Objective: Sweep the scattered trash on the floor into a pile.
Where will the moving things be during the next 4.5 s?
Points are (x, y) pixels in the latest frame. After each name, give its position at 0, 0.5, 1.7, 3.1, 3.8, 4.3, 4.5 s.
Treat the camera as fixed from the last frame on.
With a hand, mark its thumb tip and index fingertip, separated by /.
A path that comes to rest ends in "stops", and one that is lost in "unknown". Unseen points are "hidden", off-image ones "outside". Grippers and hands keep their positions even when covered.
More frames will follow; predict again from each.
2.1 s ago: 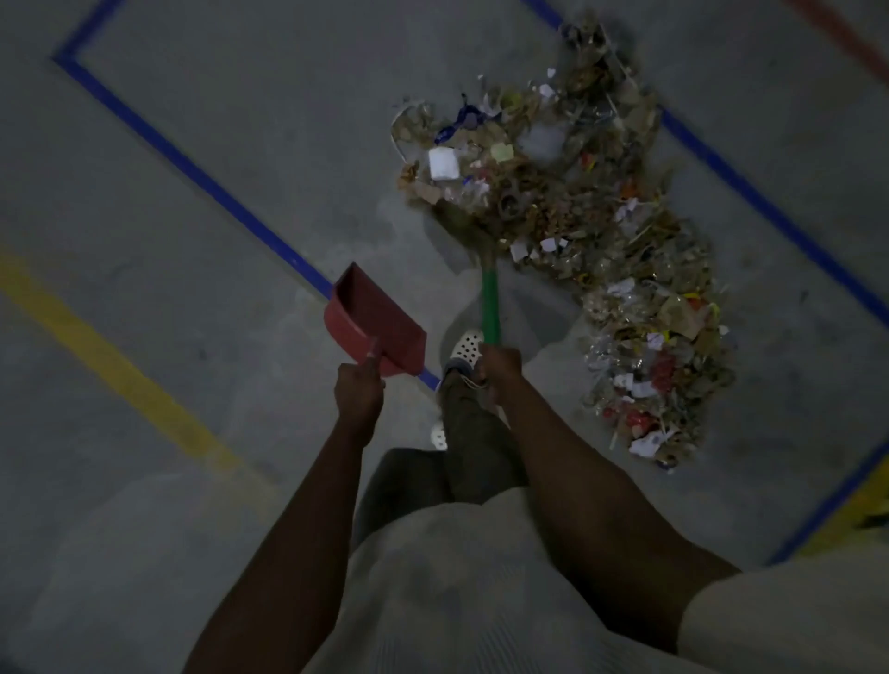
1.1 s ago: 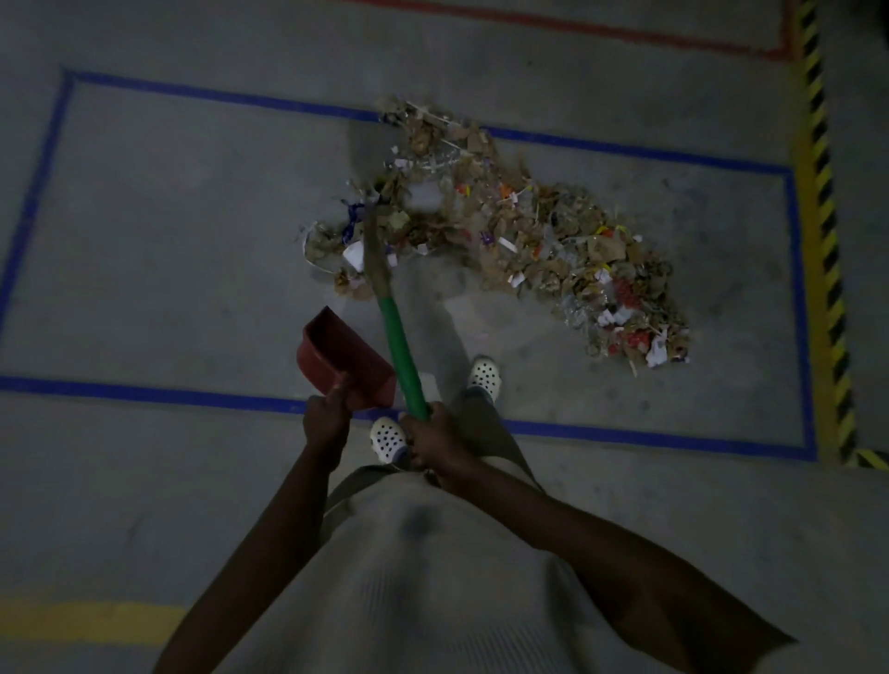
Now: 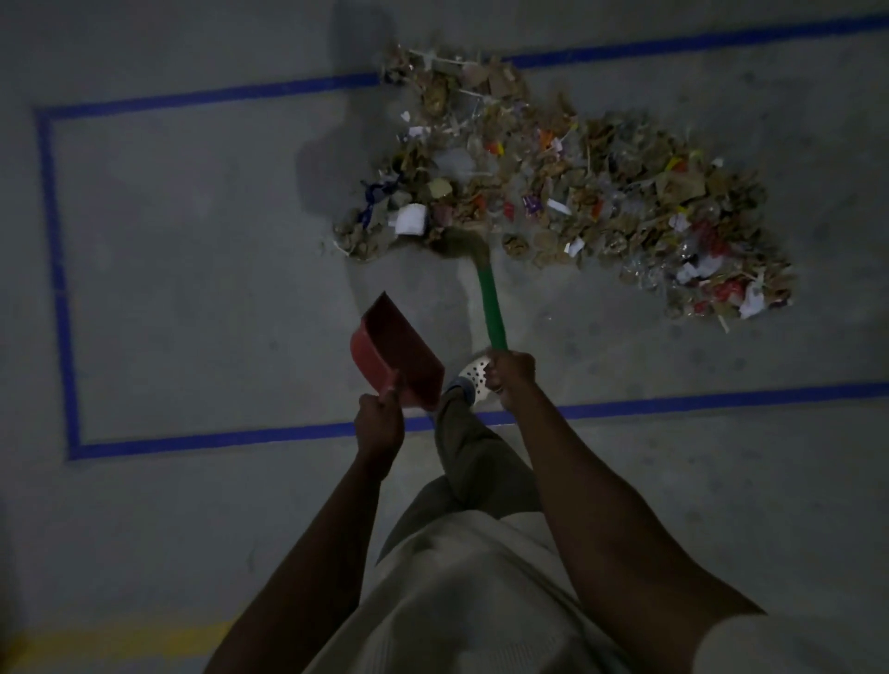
red plastic dustpan: (396, 354) (378, 321) (258, 295) (225, 208) (192, 78) outside outside
grass broom with green handle: (488, 292) (475, 288) (373, 247) (334, 187) (245, 5) outside outside
pile of cardboard, paper and plastic scraps: (569, 188) (579, 182) (545, 180) (558, 161) (573, 177) stops
left hand: (390, 380)/(391, 403) (373, 340)/(378, 374) (249, 316)/(259, 334) (214, 224)/(215, 253) (179, 86)/(187, 138) (124, 2)/(125, 20) outside
right hand: (489, 357)/(490, 362) (451, 407)/(462, 402) (365, 314)/(365, 310) (269, 254)/(307, 265) (238, 75)/(233, 60) outside outside

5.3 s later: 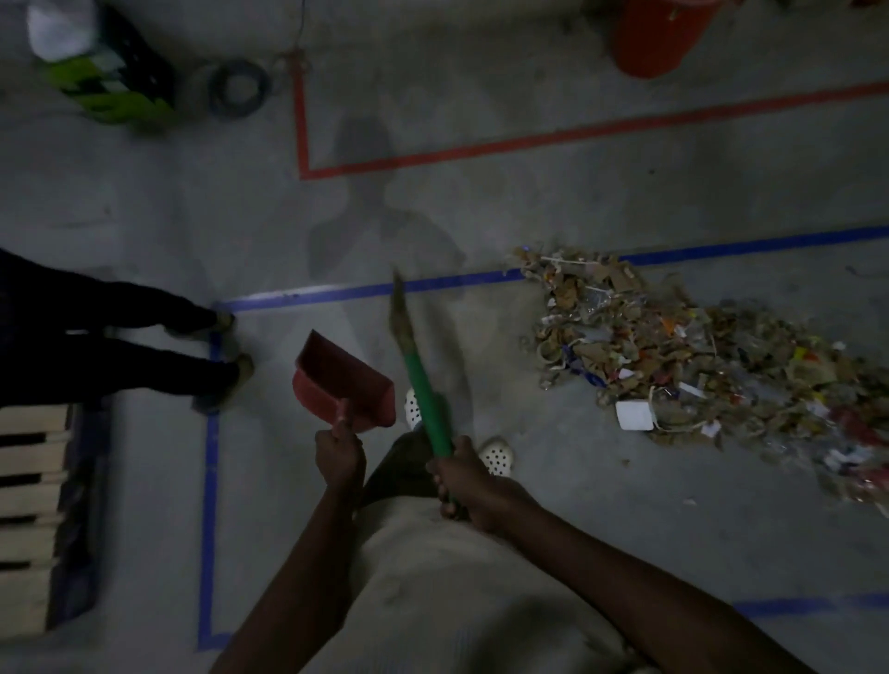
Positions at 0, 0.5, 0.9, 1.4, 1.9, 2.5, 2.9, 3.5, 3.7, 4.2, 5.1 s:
red plastic dustpan: (342, 384) (359, 446) (378, 415) (381, 305) (408, 181) (464, 168) (473, 172) (453, 178) (456, 180) (431, 176) (441, 178)
grass broom with green handle: (421, 382) (499, 431) (477, 384) (435, 290) (523, 206) (597, 244) (559, 200) (571, 187) (555, 201) (488, 192) (605, 261)
pile of cardboard, paper and plastic scraps: (702, 368) (702, 368) (702, 368) (702, 368) (674, 240) (725, 246) (712, 209) (690, 211) (691, 214) (685, 222) (721, 243)
left hand: (342, 412)/(353, 441) (358, 463)/(365, 489) (372, 425)/(379, 457) (372, 315)/(374, 344) (406, 190)/(390, 218) (443, 171)/(430, 186) (457, 175)/(440, 195) (441, 185)/(426, 204) (444, 192)/(429, 206) (422, 185)/(413, 204) (429, 191)/(415, 205)
right hand: (434, 469)/(442, 451) (500, 479)/(498, 482) (442, 476)/(441, 467) (429, 328)/(428, 336) (497, 235)/(489, 235) (557, 250)/(552, 248) (511, 214)/(502, 207) (533, 199)/(528, 189) (514, 214)/(511, 207) (449, 241)/(445, 246) (535, 272)/(533, 289)

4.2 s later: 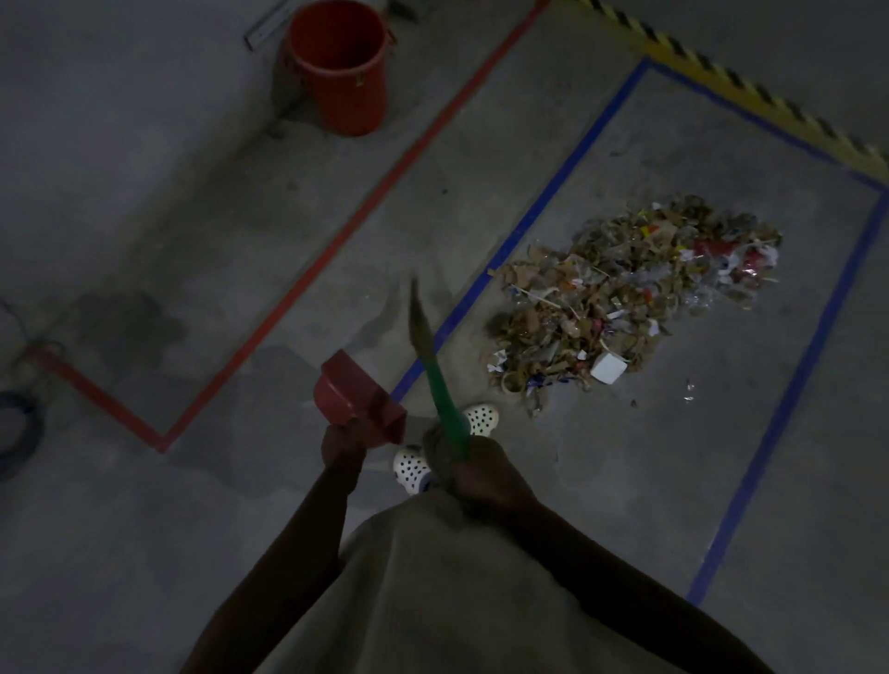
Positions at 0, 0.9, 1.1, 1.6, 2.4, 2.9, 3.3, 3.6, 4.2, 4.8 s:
red plastic dustpan: (358, 400) (364, 391) (389, 363) (408, 292) (462, 194) (462, 116) (520, 85) (562, 42) outside outside
grass broom with green handle: (438, 382) (555, 336) (562, 330) (484, 269) (522, 203) (523, 149) (569, 95) (627, 55) outside outside
pile of cardboard, paper and plastic scraps: (625, 292) (635, 269) (640, 261) (642, 242) (623, 124) (616, 79) (652, 43) (715, 3) outside outside
left hand: (361, 417)/(366, 437) (366, 412)/(367, 435) (392, 377)/(387, 405) (398, 302)/(386, 326) (446, 193)/(432, 220) (454, 111)/(439, 132) (513, 82)/(498, 102) (547, 32)/(529, 56) outside/(600, 5) outside
right hand: (455, 458)/(450, 461) (519, 393)/(523, 402) (509, 394)/(505, 399) (468, 326)/(471, 335) (485, 247)/(488, 252) (490, 172)/(485, 167) (539, 135)/(540, 122) (592, 72)/(597, 61) outside/(647, 17) outside

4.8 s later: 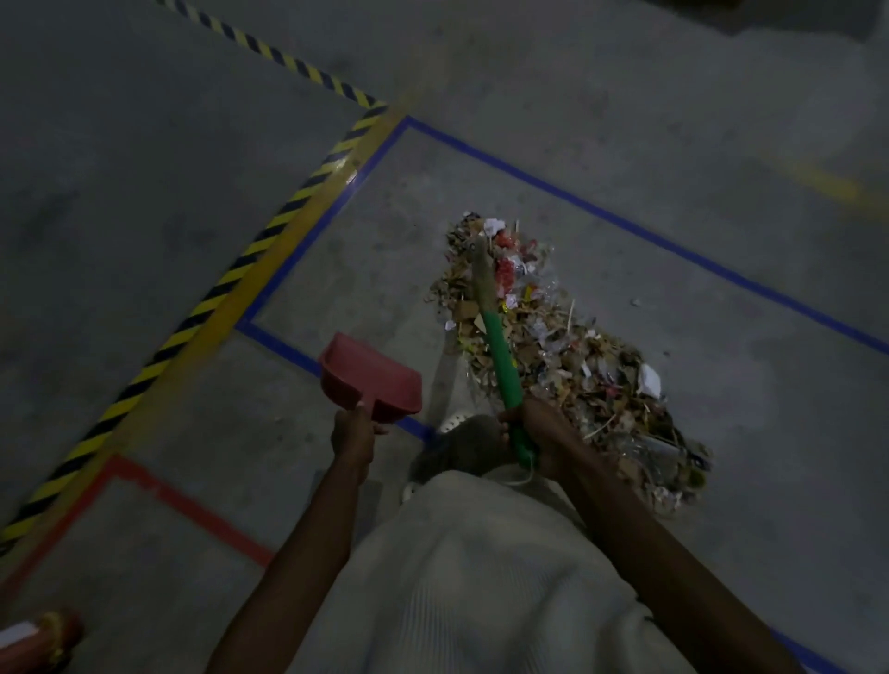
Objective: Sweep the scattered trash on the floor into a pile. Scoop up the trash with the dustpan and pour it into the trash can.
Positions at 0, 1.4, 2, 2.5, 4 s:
red plastic dustpan: (369, 378) (337, 272) (323, 181) (404, 262) (404, 303)
grass broom with green handle: (499, 347) (424, 256) (379, 210) (427, 298) (427, 335)
pile of cardboard, paper and plastic scraps: (569, 361) (477, 231) (550, 348) stops
left hand: (366, 396)/(371, 417) (311, 277)/(315, 292) (300, 189)/(295, 209) (370, 269)/(374, 274) (389, 312)/(390, 310)
right hand: (506, 420)/(502, 420) (414, 310)/(424, 314) (329, 247)/(352, 254) (372, 321)/(375, 330) (413, 338)/(418, 348)

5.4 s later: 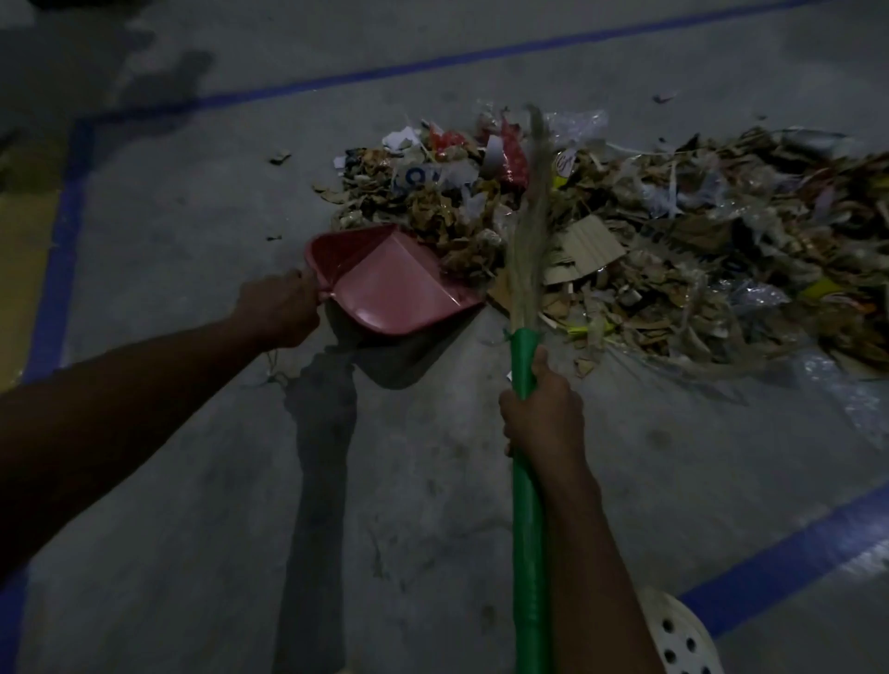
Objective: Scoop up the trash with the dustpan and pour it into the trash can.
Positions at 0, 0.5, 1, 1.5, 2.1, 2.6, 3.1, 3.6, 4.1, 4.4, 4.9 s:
red plastic dustpan: (392, 281) (406, 262) (427, 272) (445, 286) (466, 288) (468, 274) (477, 246) (470, 241) (489, 236) (523, 140) hidden
grass broom with green handle: (525, 354) (488, 380) (523, 359) (570, 357) (528, 385) (514, 386) (533, 370) (510, 368) (526, 352) (600, 253) hidden
left hand: (307, 304)/(304, 279) (347, 273)/(347, 254) (364, 283)/(364, 265) (389, 298)/(383, 285) (413, 296)/(402, 295) (420, 284)/(407, 285) (427, 256)/(413, 254) (410, 261)/(394, 264) (434, 252)/(417, 255) (453, 162)/(436, 156) unknown
right hand: (509, 392)/(544, 346) (478, 453)/(523, 386) (507, 408)/(550, 354) (543, 425)/(605, 363) (510, 450)/(564, 388) (491, 452)/(543, 389) (506, 436)/(564, 372) (488, 434)/(543, 371) (509, 407)/(556, 348) (584, 307)/(601, 267) unknown

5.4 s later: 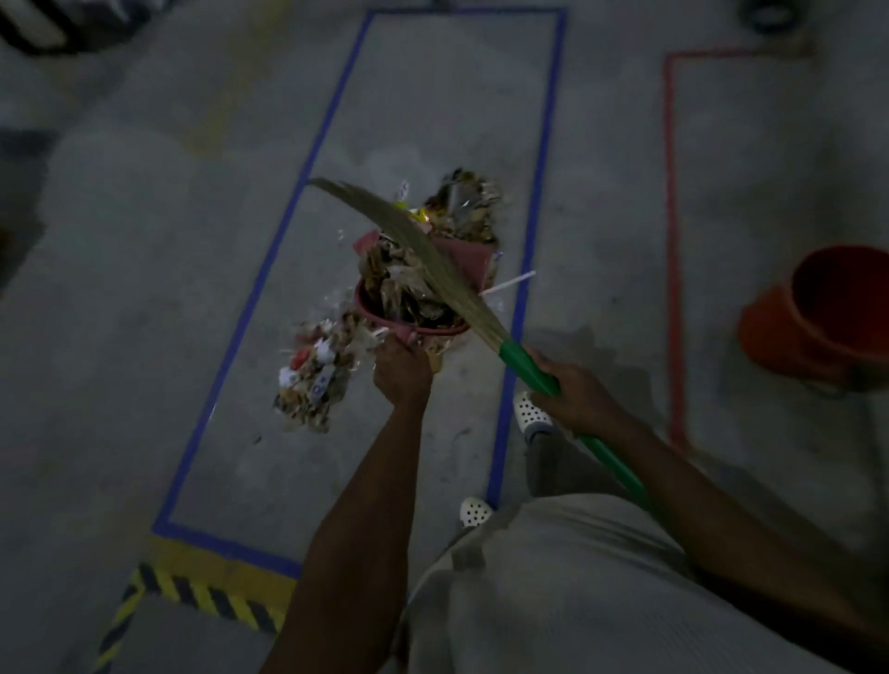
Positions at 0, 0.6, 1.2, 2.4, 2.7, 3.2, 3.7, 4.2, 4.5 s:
red plastic dustpan: (421, 285) (691, 216) outside outside outside outside outside (780, 131) (659, 188)
grass broom with green handle: (515, 357) (735, 331) outside outside outside outside outside outside (780, 182)
left hand: (410, 338)/(397, 343) (640, 257)/(627, 263) (882, 217)/(857, 219) outside outside/(885, 245) outside (868, 155)/(881, 152) (749, 181)/(741, 172) (653, 243)/(633, 244)
right hand: (534, 399)/(531, 345) (727, 376)/(755, 334) outside outside outside outside outside outside (763, 199)/(764, 198)

